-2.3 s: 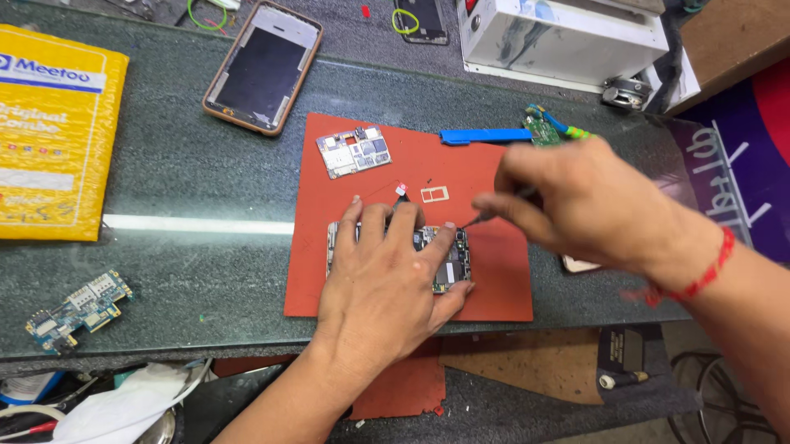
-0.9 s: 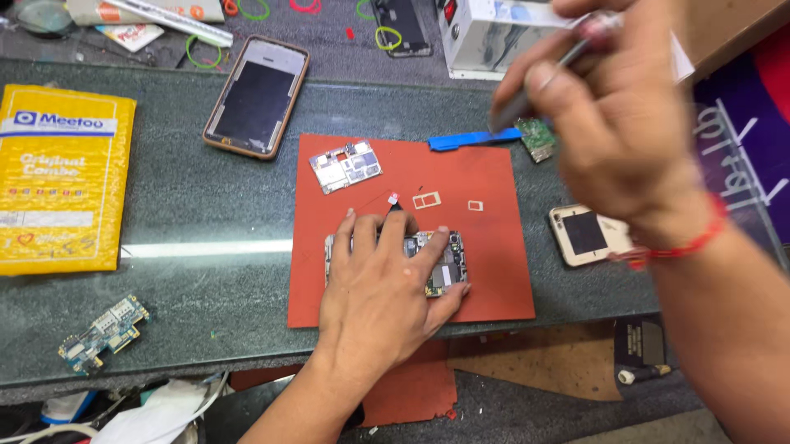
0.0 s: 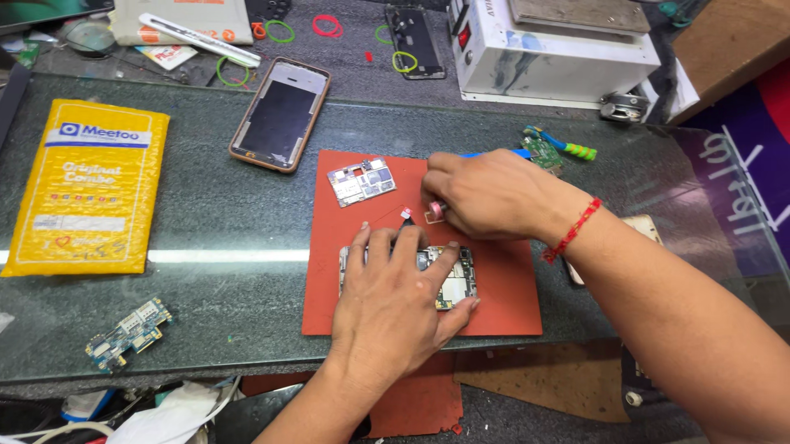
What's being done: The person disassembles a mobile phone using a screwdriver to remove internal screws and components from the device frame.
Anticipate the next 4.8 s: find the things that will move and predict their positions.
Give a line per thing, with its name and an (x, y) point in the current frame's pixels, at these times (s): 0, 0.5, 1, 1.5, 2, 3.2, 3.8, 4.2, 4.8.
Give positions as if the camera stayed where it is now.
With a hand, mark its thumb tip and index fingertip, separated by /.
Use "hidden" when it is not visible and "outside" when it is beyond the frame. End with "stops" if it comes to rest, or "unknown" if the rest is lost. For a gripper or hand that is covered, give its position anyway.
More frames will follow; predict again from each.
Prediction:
precision screwdriver with pink cap: (437, 207) (521, 289) (508, 271) (517, 279) (559, 262) (542, 270) (522, 247) (524, 249) (513, 263)
right hand: (444, 213)/(444, 197) (494, 286)/(498, 282) (482, 282)/(481, 271) (490, 284)/(484, 272) (548, 266)/(559, 246) (514, 275)/(591, 257) (499, 274)/(504, 246) (500, 271)/(520, 248) (505, 275)/(510, 246)

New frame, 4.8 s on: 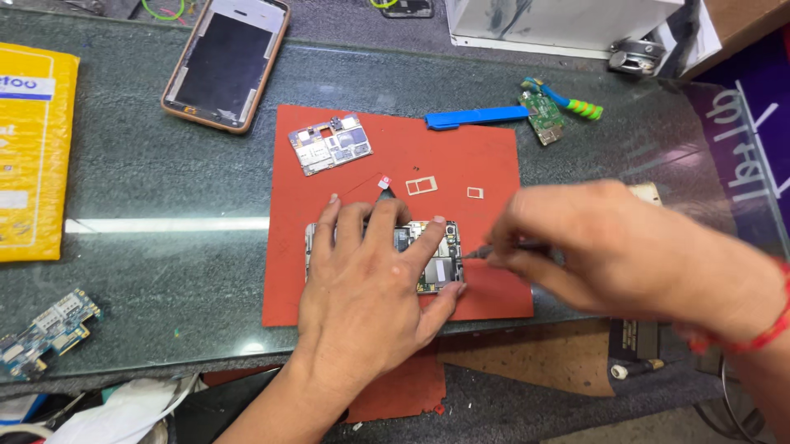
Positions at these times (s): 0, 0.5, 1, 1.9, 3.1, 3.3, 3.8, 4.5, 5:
precision screwdriver with pink cap: (512, 247) (516, 241) (517, 219) (434, 158) (512, 312) (533, 306) (559, 254) (550, 271) (540, 284)
right hand: (503, 261)/(509, 226) (500, 268)/(508, 231) (494, 263)/(505, 215) (426, 168)/(431, 163) (478, 297)/(463, 279) (481, 293)/(477, 272) (543, 267)/(551, 239) (523, 272)/(614, 251) (521, 277)/(638, 254)

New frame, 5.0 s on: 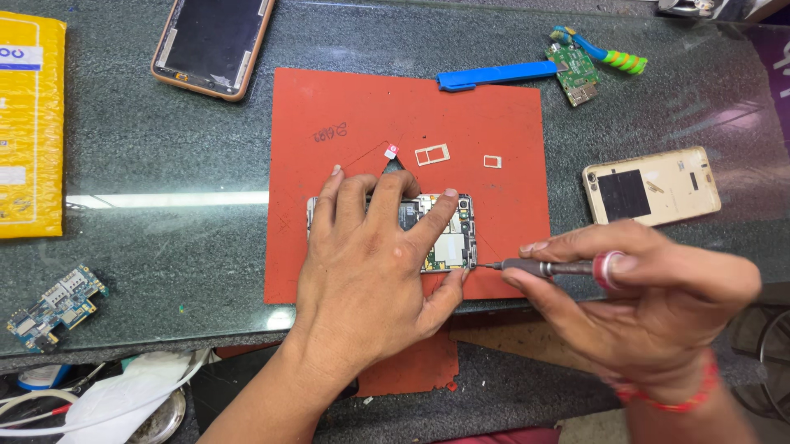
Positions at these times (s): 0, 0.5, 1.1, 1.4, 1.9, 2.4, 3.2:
precision screwdriver with pink cap: (552, 268) (519, 255) (530, 243) (518, 250) (651, 258) (599, 238) (644, 232)
opened phone with exposed circuitry: (393, 234) (391, 231) (386, 231) (386, 227) (411, 245) (497, 294) (490, 302)
left hand: (458, 279)/(448, 202) (455, 276)/(447, 199) (452, 270)/(445, 192) (452, 271)/(445, 191) (455, 292)/(422, 198) (499, 283)/(480, 249) (483, 289)/(503, 268)
right hand: (532, 259)/(669, 237) (526, 287)/(522, 256) (517, 263)/(536, 217) (525, 286)/(517, 252) (666, 242)/(683, 191) (541, 250)/(521, 243) (592, 235)/(544, 205)

